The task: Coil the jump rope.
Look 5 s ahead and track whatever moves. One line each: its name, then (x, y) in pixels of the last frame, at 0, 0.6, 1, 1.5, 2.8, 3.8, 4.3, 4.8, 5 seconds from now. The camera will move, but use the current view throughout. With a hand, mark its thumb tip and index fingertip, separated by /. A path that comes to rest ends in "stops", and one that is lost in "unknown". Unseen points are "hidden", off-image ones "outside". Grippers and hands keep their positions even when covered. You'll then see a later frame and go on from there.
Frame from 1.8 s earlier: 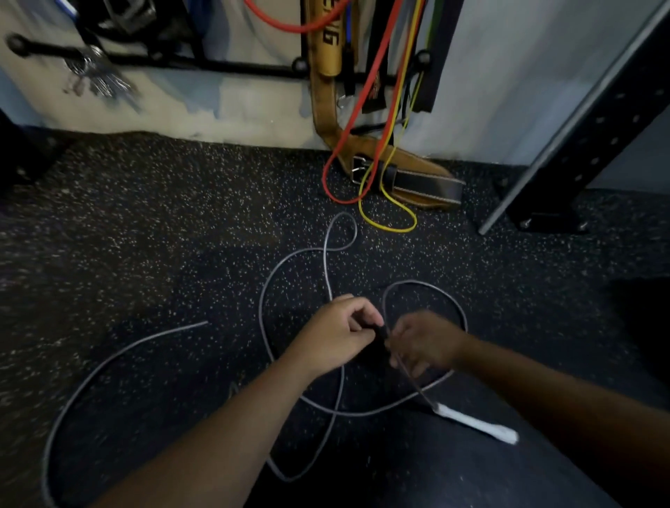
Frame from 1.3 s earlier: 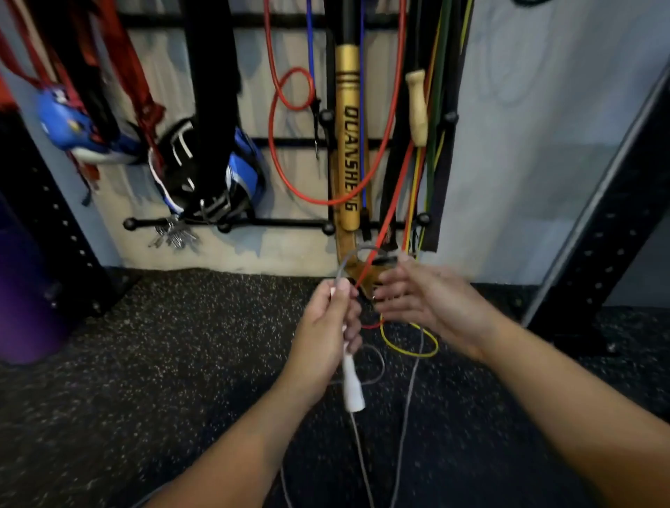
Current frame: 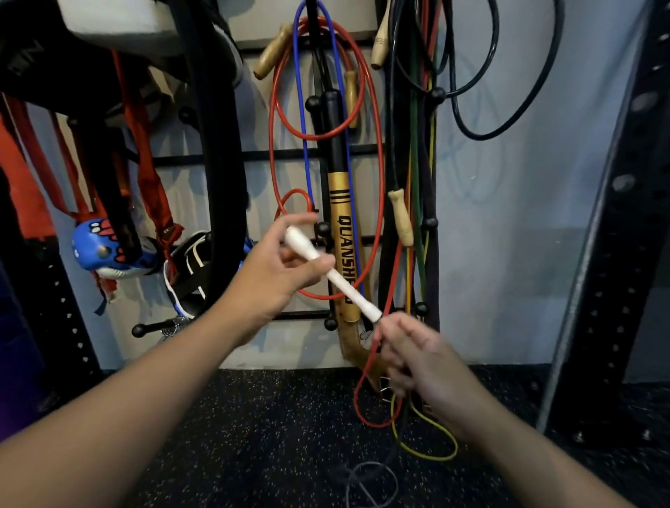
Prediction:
gray jump rope with white handle: (351, 293) (368, 188) (337, 266) (367, 306) (344, 344) (347, 278) (362, 343) (366, 259) (371, 249)
left hand: (332, 265)/(323, 234) (304, 245)/(318, 250) (325, 262)/(340, 256) (372, 317)/(374, 309) (387, 307)/(366, 306) (288, 242)/(310, 260) (405, 276)/(384, 307) (325, 197)/(336, 240) (313, 211)/(333, 234)
right hand: (385, 320)/(373, 342) (426, 288)/(407, 316) (348, 303)/(339, 314) (355, 324)/(368, 337) (367, 305)/(356, 324) (391, 283)/(383, 305) (383, 298)/(368, 300) (432, 283)/(418, 319) (389, 312)/(369, 318)

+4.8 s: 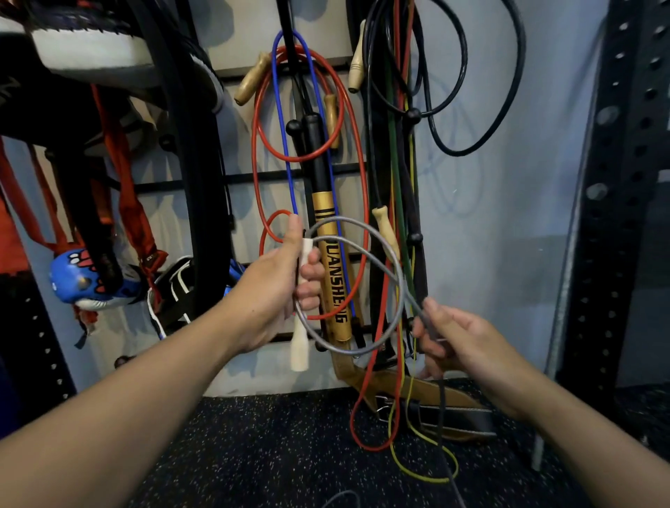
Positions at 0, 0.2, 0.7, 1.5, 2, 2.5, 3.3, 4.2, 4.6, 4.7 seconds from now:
gray jump rope with white handle: (345, 285) (351, 275) (345, 298) (364, 356) (376, 354) (376, 356) (342, 254) (334, 280) (339, 309) (343, 322)
left hand: (305, 221)/(318, 264) (294, 235)/(315, 257) (308, 288)/(325, 295) (351, 308)/(398, 265) (342, 303)/(359, 299) (373, 332)/(354, 333) (333, 271)/(333, 269) (321, 272)/(263, 259) (378, 320)/(378, 252) (390, 323)/(381, 279)
right hand: (416, 303)/(405, 340) (373, 336)/(355, 341) (372, 300)/(377, 311) (345, 310)/(346, 325) (359, 315)/(363, 335) (372, 317)/(367, 329) (354, 276)/(337, 289) (362, 275)/(362, 292) (359, 278)/(374, 299) (365, 279)/(380, 300)

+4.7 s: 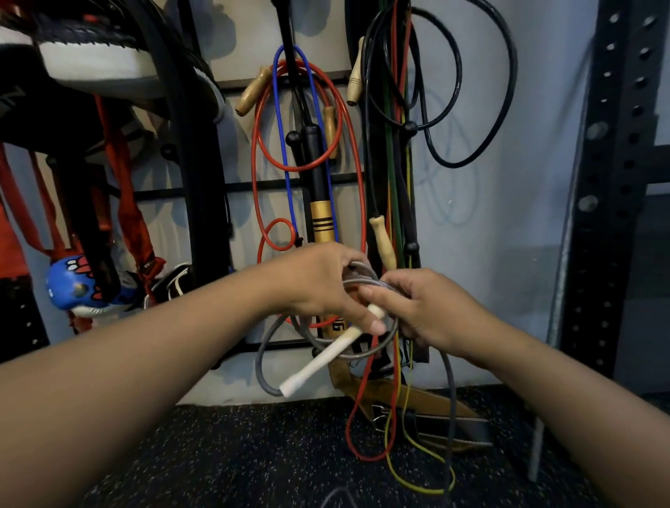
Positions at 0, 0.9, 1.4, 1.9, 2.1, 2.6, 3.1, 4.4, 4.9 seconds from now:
gray jump rope with white handle: (340, 330) (337, 335) (339, 280) (359, 311) (359, 325) (352, 333) (339, 263) (355, 337) (333, 295)
left hand: (386, 331)/(377, 288) (364, 301)/(363, 298) (325, 239)/(328, 258) (346, 301)/(315, 219) (386, 329)/(378, 283) (375, 298)/(354, 318) (307, 235)/(327, 257) (397, 343)/(370, 325) (339, 247)/(330, 259)
right hand: (362, 287)/(376, 309) (389, 281)/(383, 304) (365, 294)/(341, 317) (377, 300)/(382, 322) (366, 305)/(370, 322) (401, 270)/(396, 307) (357, 290)/(335, 306) (363, 304)/(376, 295) (413, 262)/(404, 289)

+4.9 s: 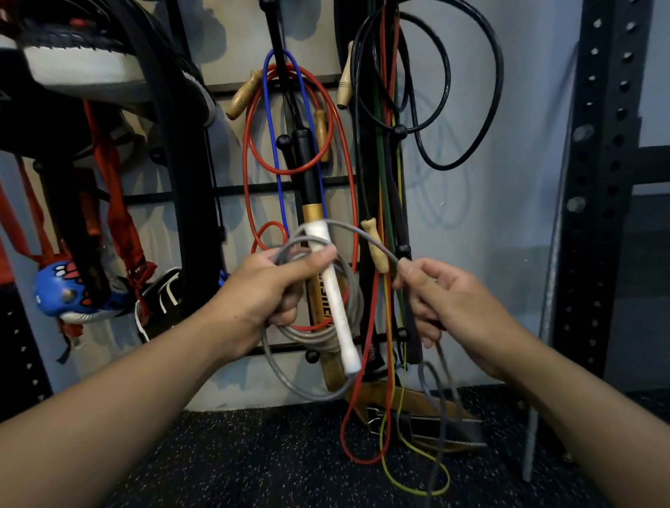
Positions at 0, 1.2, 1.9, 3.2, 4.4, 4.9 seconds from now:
gray jump rope with white handle: (322, 299) (332, 310) (290, 318) (330, 248) (350, 322) (331, 309)
left hand: (327, 250)/(319, 262) (365, 288)/(349, 210) (317, 293)/(292, 300) (296, 233)/(319, 234) (387, 352)/(369, 320) (373, 281)/(357, 290)
right hand: (402, 265)/(394, 292) (358, 282)/(353, 300) (396, 282)/(408, 312) (349, 273)/(335, 271) (359, 319)/(368, 310) (406, 244)/(397, 274)

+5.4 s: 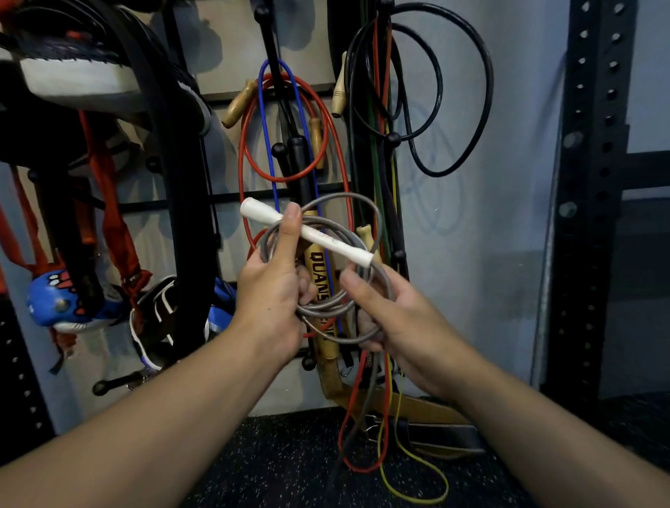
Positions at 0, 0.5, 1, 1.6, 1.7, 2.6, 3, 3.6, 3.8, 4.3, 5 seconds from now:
gray jump rope with white handle: (327, 264) (336, 291) (319, 320) (316, 276) (317, 244) (320, 248) (318, 294) (336, 328) (347, 324) (314, 320) (318, 242)
left hand: (301, 211)/(306, 236) (307, 251)/(242, 256) (348, 305)/(348, 290) (314, 230)/(305, 251) (298, 212)/(297, 232) (321, 260)/(338, 274) (311, 278)/(337, 178) (325, 279)/(330, 252) (324, 288)/(327, 271) (286, 317)/(288, 317) (312, 243)/(318, 250)
right hand: (347, 272)/(339, 274) (359, 261)/(349, 289) (338, 280)/(346, 311) (394, 264)/(402, 300) (390, 248)/(378, 292) (335, 262)/(335, 271) (321, 289)/(343, 296) (322, 306)/(331, 320) (313, 303)/(325, 327) (361, 257)/(381, 314) (322, 263)/(313, 282)

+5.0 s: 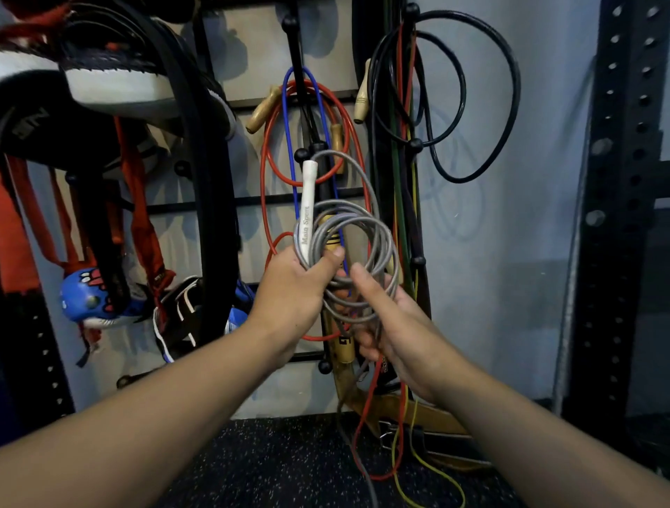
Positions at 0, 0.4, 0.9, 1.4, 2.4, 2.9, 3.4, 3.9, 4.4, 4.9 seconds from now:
gray jump rope with white handle: (345, 246) (334, 245) (347, 263) (336, 301) (349, 289) (345, 218) (352, 255) (347, 299) (324, 305) (333, 200)
left hand: (338, 248)/(344, 254) (321, 251)/(319, 257) (349, 282)/(355, 286) (361, 285)/(360, 240) (358, 221)/(357, 267) (292, 188)/(321, 232) (347, 253)/(303, 186) (350, 303)/(353, 285) (345, 276)/(319, 286) (312, 188)/(332, 204)
right hand: (350, 268)/(338, 286) (334, 263)/(321, 275) (348, 283)/(340, 312) (354, 309)/(368, 325) (432, 231)/(405, 284) (343, 244)/(338, 255) (367, 260)/(371, 277) (359, 295)/(367, 300) (385, 266)/(409, 287) (349, 213)/(333, 235)

